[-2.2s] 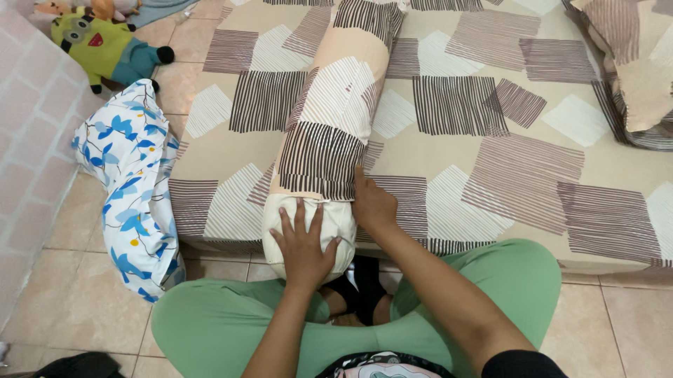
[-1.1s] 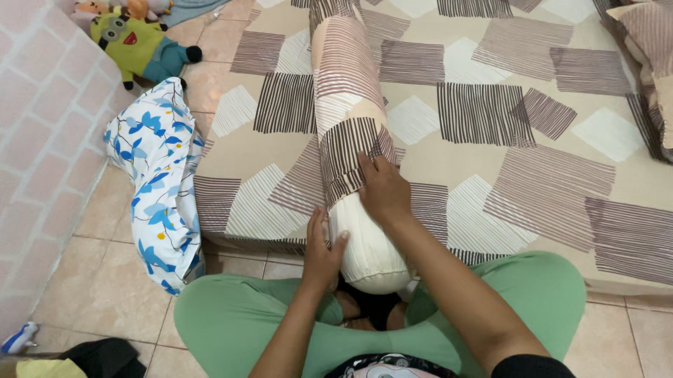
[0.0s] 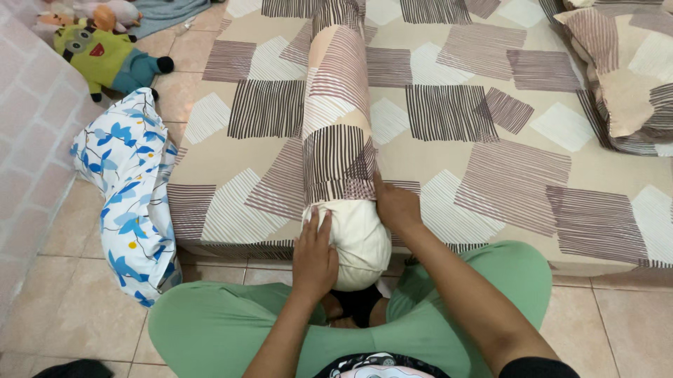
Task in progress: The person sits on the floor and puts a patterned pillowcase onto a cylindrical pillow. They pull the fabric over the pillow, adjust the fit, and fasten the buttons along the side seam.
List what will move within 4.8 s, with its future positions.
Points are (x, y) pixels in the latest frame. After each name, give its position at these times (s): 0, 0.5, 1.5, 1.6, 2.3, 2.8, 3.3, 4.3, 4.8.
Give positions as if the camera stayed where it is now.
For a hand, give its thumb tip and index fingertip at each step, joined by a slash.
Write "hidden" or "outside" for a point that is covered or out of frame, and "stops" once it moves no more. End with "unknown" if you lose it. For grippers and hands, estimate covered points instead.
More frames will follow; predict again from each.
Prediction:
left hand: (330, 248)/(326, 212) (286, 249)/(278, 216) (287, 230)/(257, 215) (282, 232)/(256, 217) (269, 233)/(274, 226) (319, 227)/(284, 199) (324, 226)/(289, 195) (288, 224)/(269, 213) (304, 229)/(288, 205)
right hand: (383, 195)/(377, 171) (349, 199)/(341, 173) (344, 218)/(344, 193) (344, 222)/(341, 196) (317, 190)/(312, 163) (327, 177)/(319, 150) (342, 212)/(333, 183) (353, 209)/(351, 204) (361, 186)/(364, 161)

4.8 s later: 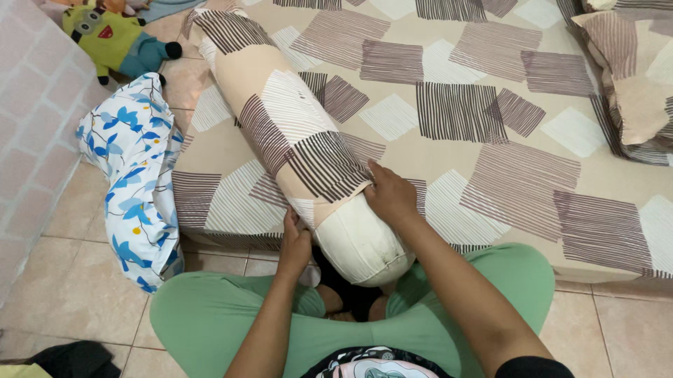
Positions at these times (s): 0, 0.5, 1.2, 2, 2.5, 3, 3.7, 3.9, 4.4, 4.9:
left hand: (307, 226)/(292, 201) (351, 231)/(331, 205) (354, 180)/(348, 153) (346, 118)/(347, 117) (353, 140)/(351, 141) (339, 207)/(337, 205) (242, 208)/(258, 207) (245, 206)/(253, 207) (244, 193)/(233, 176) (269, 159)/(267, 140)
right hand: (366, 185)/(370, 159) (389, 169)/(383, 160) (440, 153)/(452, 135) (411, 160)/(436, 136) (433, 163)/(437, 157) (360, 169)/(373, 146) (281, 184)/(311, 159) (281, 186)/(310, 156) (285, 163)/(312, 156) (327, 89)/(334, 100)

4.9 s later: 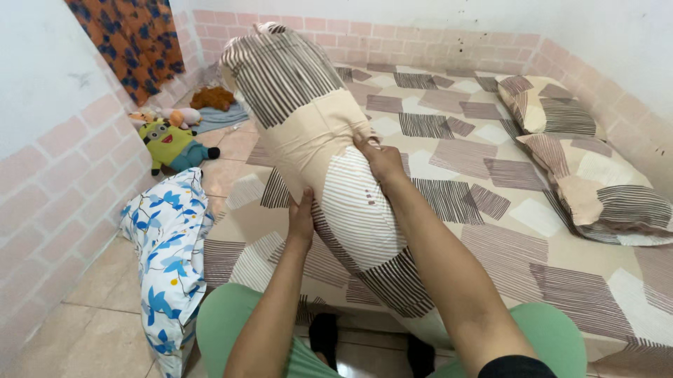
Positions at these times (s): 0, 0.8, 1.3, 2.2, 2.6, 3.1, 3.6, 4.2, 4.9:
left hand: (307, 189)/(303, 179) (365, 210)/(350, 189) (359, 183)/(333, 151) (337, 151)/(329, 141) (336, 146)/(333, 158) (342, 170)/(340, 176) (333, 182)/(333, 189) (340, 162)/(331, 156) (383, 165)/(377, 165)
right hand: (356, 137)/(358, 148) (457, 160)/(427, 160) (409, 199)/(416, 168) (430, 150)/(420, 149) (423, 161)/(421, 161) (423, 142)/(421, 141) (410, 152)/(404, 156) (409, 178)/(404, 172) (392, 167)/(396, 158)

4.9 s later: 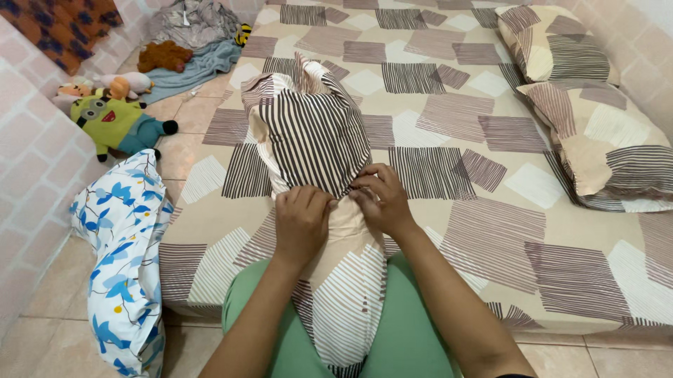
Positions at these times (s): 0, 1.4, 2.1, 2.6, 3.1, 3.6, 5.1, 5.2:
left hand: (336, 201)/(328, 201) (302, 189)/(298, 187) (291, 193)/(296, 182) (293, 191)/(292, 190) (295, 198)/(295, 197) (303, 194)/(297, 192) (333, 223)/(318, 216) (333, 220)/(316, 218)
right hand: (351, 195)/(355, 185) (372, 195)/(373, 196) (374, 201)/(369, 195) (366, 194)/(361, 183) (369, 207)/(366, 204) (374, 211)/(374, 210) (367, 222)/(374, 223) (367, 220)/(370, 217)

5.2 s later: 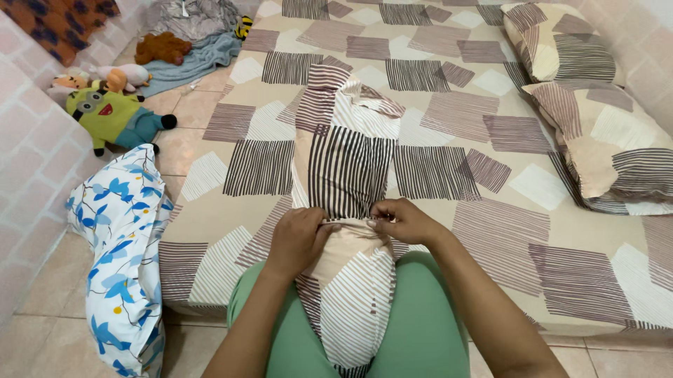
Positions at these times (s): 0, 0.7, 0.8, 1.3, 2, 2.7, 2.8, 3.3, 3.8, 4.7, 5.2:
left hand: (339, 228)/(321, 225) (319, 221)/(300, 229) (320, 220)/(300, 231) (317, 226)/(293, 220) (308, 217)/(290, 229) (303, 225)/(288, 238) (303, 221)/(289, 235) (307, 220)/(287, 242) (308, 220)/(292, 239) (335, 249)/(310, 253) (338, 240)/(324, 233)
right hand: (373, 226)/(376, 223) (362, 223)/(370, 224) (370, 228)/(377, 220) (381, 222)/(378, 214) (381, 210)/(383, 209) (376, 214)/(379, 210) (376, 218)/(371, 212) (377, 217)/(374, 212) (382, 229)/(373, 224) (386, 217)/(386, 215) (370, 233)/(377, 221)

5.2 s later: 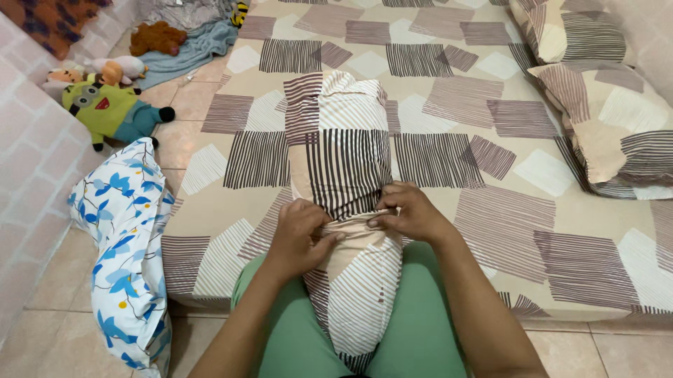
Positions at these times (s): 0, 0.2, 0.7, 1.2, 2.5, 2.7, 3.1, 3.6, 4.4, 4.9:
left hand: (340, 235)/(325, 228) (344, 230)/(328, 227) (361, 253)/(345, 246) (351, 243)/(334, 235) (336, 239)/(323, 221) (324, 228)/(306, 217) (293, 192)/(294, 191) (303, 207)/(308, 199) (310, 210)/(311, 207) (311, 200)/(317, 195)
right hand: (372, 226)/(378, 214) (373, 219)/(381, 211) (362, 233)/(366, 224) (366, 237)/(363, 224) (375, 232)/(376, 217) (388, 220)/(384, 210) (392, 182)/(387, 180) (377, 192)/(374, 191) (377, 205)/(375, 201) (379, 187)/(368, 191)

